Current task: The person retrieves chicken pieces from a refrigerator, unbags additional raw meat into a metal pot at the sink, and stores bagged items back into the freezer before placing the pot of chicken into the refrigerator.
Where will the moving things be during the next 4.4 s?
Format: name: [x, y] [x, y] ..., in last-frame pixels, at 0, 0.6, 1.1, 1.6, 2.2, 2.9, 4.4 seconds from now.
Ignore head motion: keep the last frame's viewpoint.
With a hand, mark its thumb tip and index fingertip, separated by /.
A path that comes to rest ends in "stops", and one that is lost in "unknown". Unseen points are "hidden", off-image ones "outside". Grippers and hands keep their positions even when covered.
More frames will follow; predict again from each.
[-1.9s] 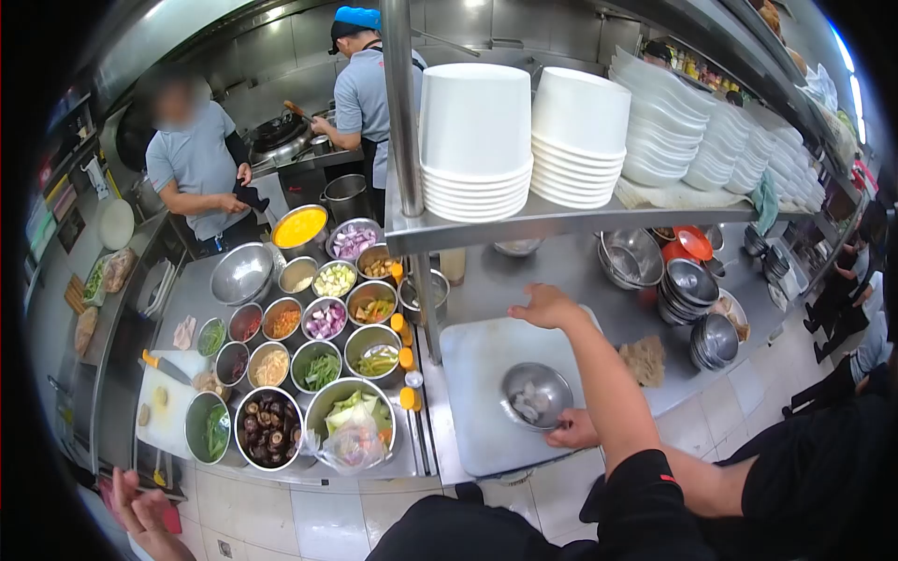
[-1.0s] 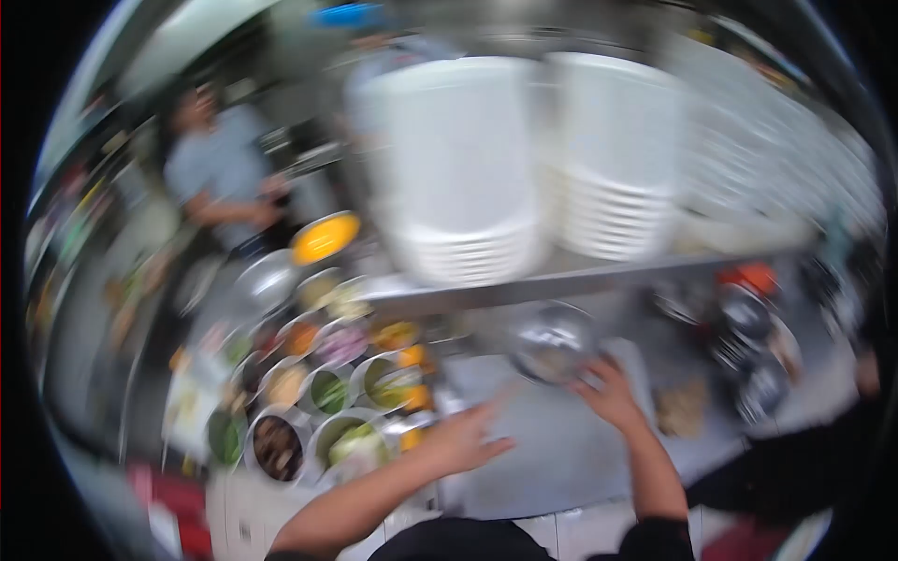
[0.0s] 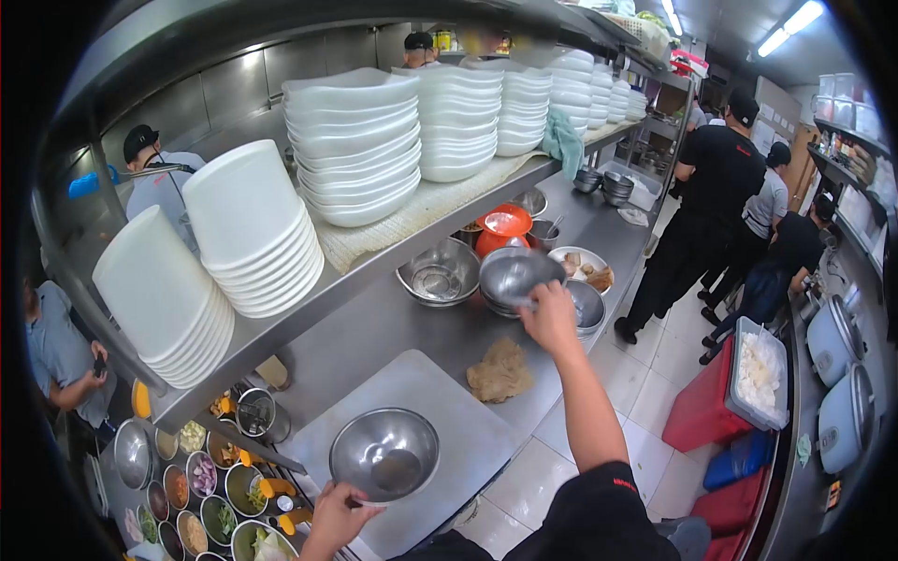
small deep steel bowl: [521, 278] outside hidden hidden hidden hidden hidden
right hand: [524, 306]/[535, 297] outside unknown

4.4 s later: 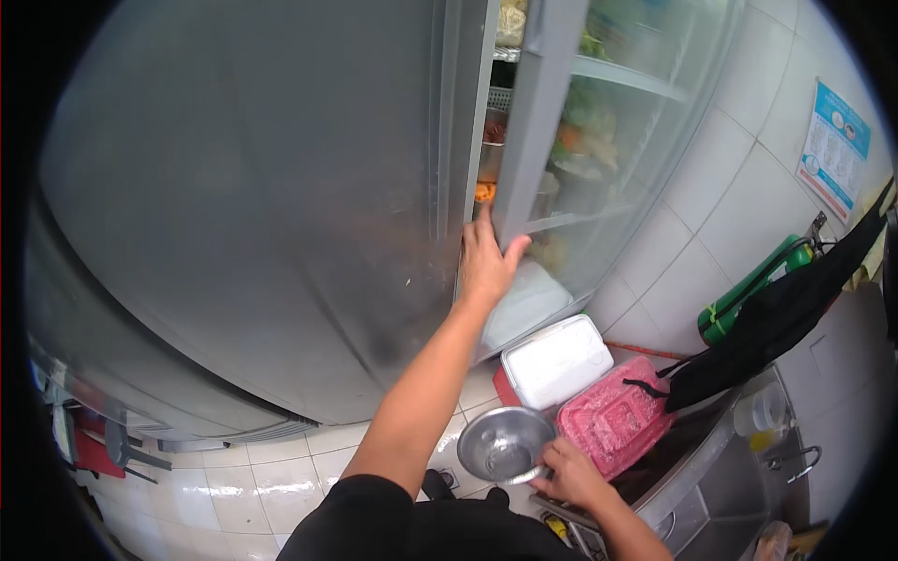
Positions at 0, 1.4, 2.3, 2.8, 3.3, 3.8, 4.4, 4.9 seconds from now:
small deep steel bowl: [505, 445] [382, 436] [441, 481] [632, 554] outside outside hidden outside
glass refrigerator door: [596, 161] [729, 426] stops
steel pot of raw chicken: hidden [489, 261] outside hidden hidden hidden hidden hidden
left hand: [523, 238]/[481, 197] [395, 462]/[370, 462] [410, 494]/[409, 485] outside/[607, 553] outside outside unknown
right hand: [533, 480]/[543, 465] [491, 257]/[510, 253] outside unknown

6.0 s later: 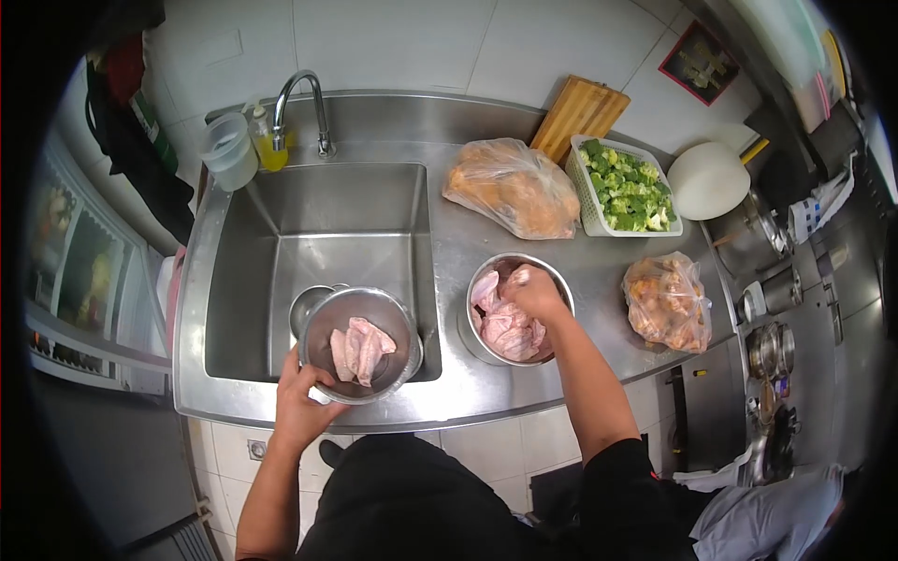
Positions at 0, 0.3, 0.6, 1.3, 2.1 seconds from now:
small deep steel bowl: [358, 345] [372, 341] [407, 341] [301, 371] hidden
handful of raw chicken wings: [368, 346] [380, 339] [411, 347] hidden hidden
handful of raw chicken wings: [344, 355] [354, 348] [382, 347] hidden hidden
handful of raw chicken wings: [511, 286] [534, 289] [455, 306] [300, 370] hidden
left hand: [348, 400]/[328, 383] [359, 396]/[338, 377] [392, 402]/[373, 379] [317, 424]/[291, 413] unknown
right hand: [506, 292]/[511, 283] [542, 288]/[549, 274] [474, 303]/[484, 279] [314, 352]/[298, 320] unknown

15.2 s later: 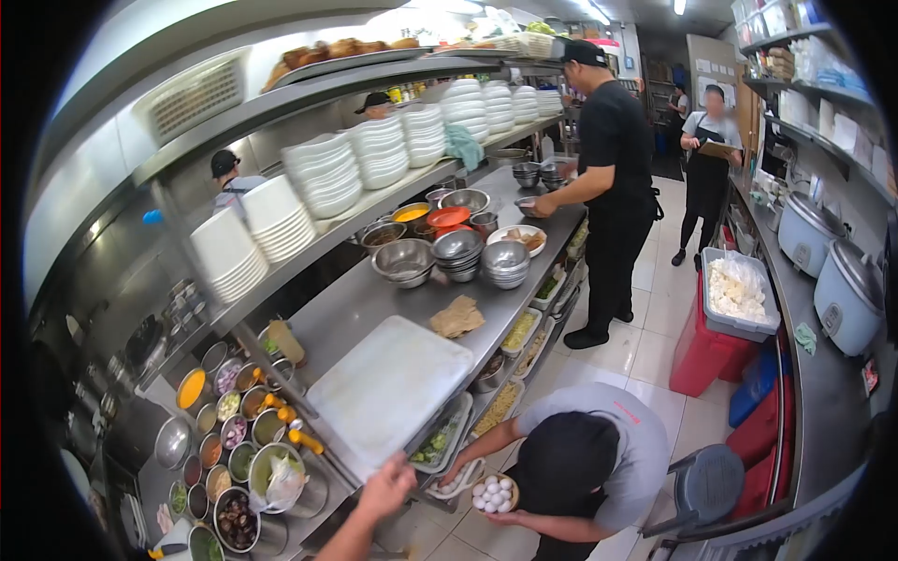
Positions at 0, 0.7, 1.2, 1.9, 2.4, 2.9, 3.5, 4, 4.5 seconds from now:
left hand: [410, 476]/[399, 456] outside unknown

